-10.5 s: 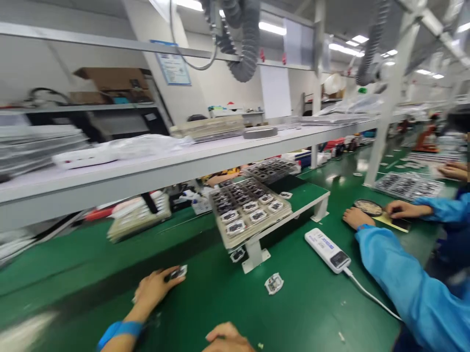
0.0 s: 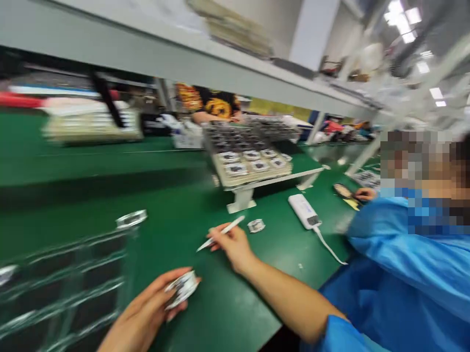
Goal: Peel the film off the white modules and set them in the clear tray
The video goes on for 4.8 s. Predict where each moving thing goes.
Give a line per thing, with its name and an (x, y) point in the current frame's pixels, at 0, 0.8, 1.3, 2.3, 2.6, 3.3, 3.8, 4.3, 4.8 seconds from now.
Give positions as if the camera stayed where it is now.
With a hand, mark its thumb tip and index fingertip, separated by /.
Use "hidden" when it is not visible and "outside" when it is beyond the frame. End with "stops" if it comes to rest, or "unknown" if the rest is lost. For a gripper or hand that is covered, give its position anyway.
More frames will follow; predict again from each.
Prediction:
white module: (182, 288) (163, 298) (170, 293) (171, 292) (171, 293) (170, 291) (172, 295) (176, 291) (178, 291)
metal tweezers: hidden (202, 266) (202, 256) (207, 253) (207, 255) (208, 259) (205, 257) (207, 256) (208, 254)
left hand: (186, 271)/(192, 270) (165, 283)/(181, 275) (174, 292)/(182, 278) (180, 294)/(184, 277) (180, 290)/(184, 275) (168, 279)/(179, 276) (166, 284)/(182, 280) (172, 290)/(184, 278) (176, 294)/(187, 277)

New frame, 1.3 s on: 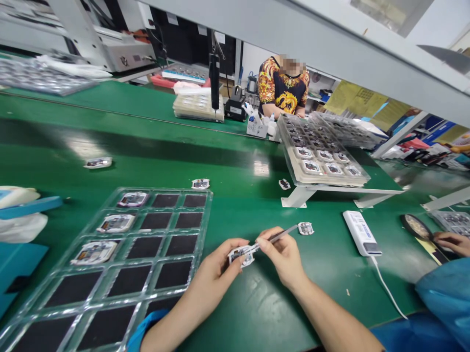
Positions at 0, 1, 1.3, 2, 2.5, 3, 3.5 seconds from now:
left hand: (247, 257)/(250, 247) (252, 262)/(252, 247) (253, 259)/(251, 246) (247, 245)/(248, 245) (243, 248)/(250, 250) (246, 255)/(252, 249) (248, 260)/(253, 249)

